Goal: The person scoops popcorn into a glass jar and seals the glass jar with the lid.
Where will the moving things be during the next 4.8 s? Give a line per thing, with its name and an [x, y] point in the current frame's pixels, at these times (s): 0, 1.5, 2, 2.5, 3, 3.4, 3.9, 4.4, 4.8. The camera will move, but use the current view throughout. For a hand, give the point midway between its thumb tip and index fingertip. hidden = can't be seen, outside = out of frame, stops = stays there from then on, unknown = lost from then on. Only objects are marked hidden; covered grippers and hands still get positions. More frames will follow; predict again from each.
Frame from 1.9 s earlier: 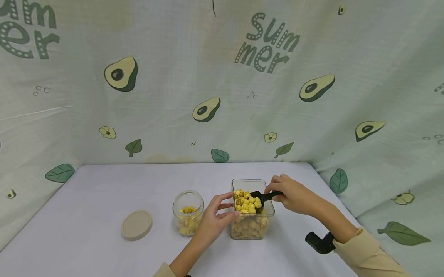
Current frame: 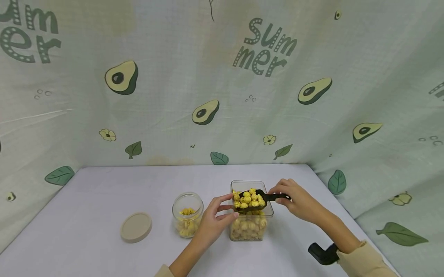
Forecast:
black plastic scoop: [259, 199] [266, 195] [266, 193] [266, 192] [266, 192] [264, 192] [250, 190] [230, 190] [218, 192]
left hand: [237, 207] [220, 203] [182, 199] [174, 208] [178, 212] stops
right hand: [274, 201] [280, 198] [281, 196] [280, 196] [280, 196] [279, 195] [265, 193] [244, 191] [233, 192]

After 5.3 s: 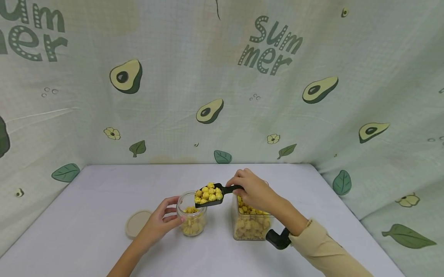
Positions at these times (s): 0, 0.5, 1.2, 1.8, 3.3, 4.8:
black plastic scoop: [216, 193] [216, 192] [216, 192] [213, 190] [226, 182] [262, 180]
right hand: [232, 192] [231, 189] [231, 187] [228, 187] [244, 181] [280, 183]

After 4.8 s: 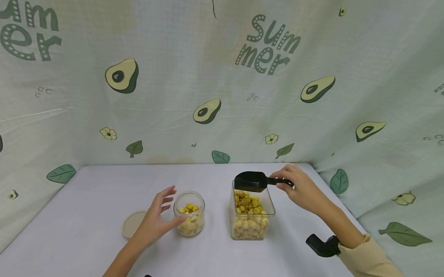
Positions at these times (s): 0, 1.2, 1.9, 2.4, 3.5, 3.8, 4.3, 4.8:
black plastic scoop: [258, 182] [268, 181] [266, 185] [265, 192] [260, 208] stops
left hand: [180, 204] [239, 206] stops
right hand: [276, 184] [289, 183] [284, 182] [277, 184] [266, 199] [270, 202] stops

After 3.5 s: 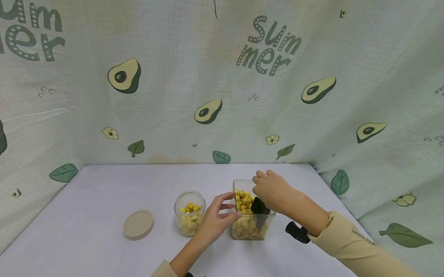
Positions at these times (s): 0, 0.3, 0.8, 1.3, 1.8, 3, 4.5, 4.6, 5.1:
right hand: [266, 199] [270, 202] [270, 204] [271, 204] [269, 206] [267, 207] [269, 206] [270, 205] [275, 204]

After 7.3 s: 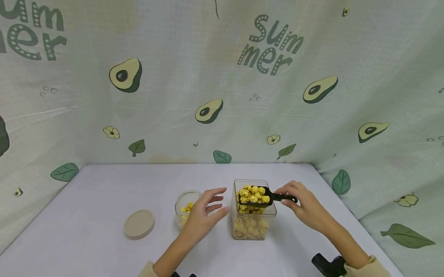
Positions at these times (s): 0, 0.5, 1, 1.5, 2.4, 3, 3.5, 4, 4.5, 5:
black plastic scoop: [266, 197] [264, 194] [256, 190] [240, 188] [214, 193] [208, 192] [207, 191] [206, 189] [215, 182] [231, 179]
left hand: [229, 201] [198, 198] [184, 205] [182, 210] stops
right hand: [281, 200] [279, 197] [272, 193] [256, 192] [229, 191] [223, 190] [222, 189] [224, 186] [234, 182] [251, 182]

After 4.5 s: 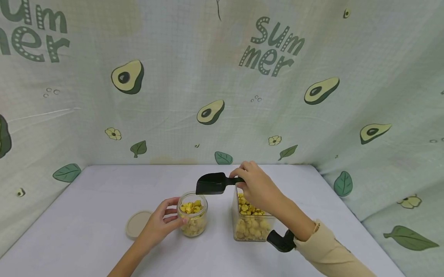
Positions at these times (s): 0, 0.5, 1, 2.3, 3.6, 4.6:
black plastic scoop: [216, 183] [233, 180] [248, 180] [274, 185] [269, 186] [262, 196]
left hand: [183, 211] [183, 211] [184, 211] [206, 200] [241, 208] [241, 207]
right hand: [236, 183] [253, 183] [268, 184] [295, 190] [290, 183] [274, 191]

